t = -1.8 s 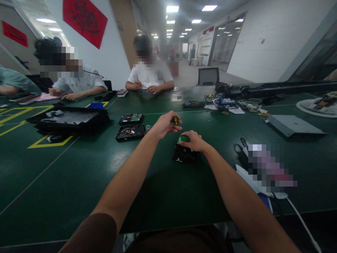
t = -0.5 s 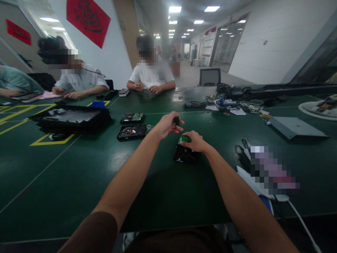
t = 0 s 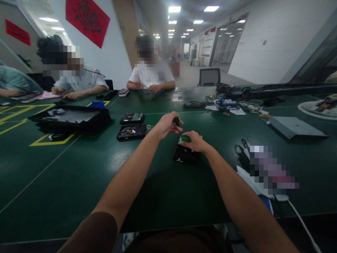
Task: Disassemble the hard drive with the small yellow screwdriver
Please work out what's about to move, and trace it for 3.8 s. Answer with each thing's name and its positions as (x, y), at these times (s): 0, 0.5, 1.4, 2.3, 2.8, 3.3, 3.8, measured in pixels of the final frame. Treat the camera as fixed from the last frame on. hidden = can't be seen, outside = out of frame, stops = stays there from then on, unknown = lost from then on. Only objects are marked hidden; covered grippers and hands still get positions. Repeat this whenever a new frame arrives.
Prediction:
small yellow and black screwdriver: (176, 122) (177, 122) (222, 179) (218, 185) (215, 188) (195, 121) (209, 122)

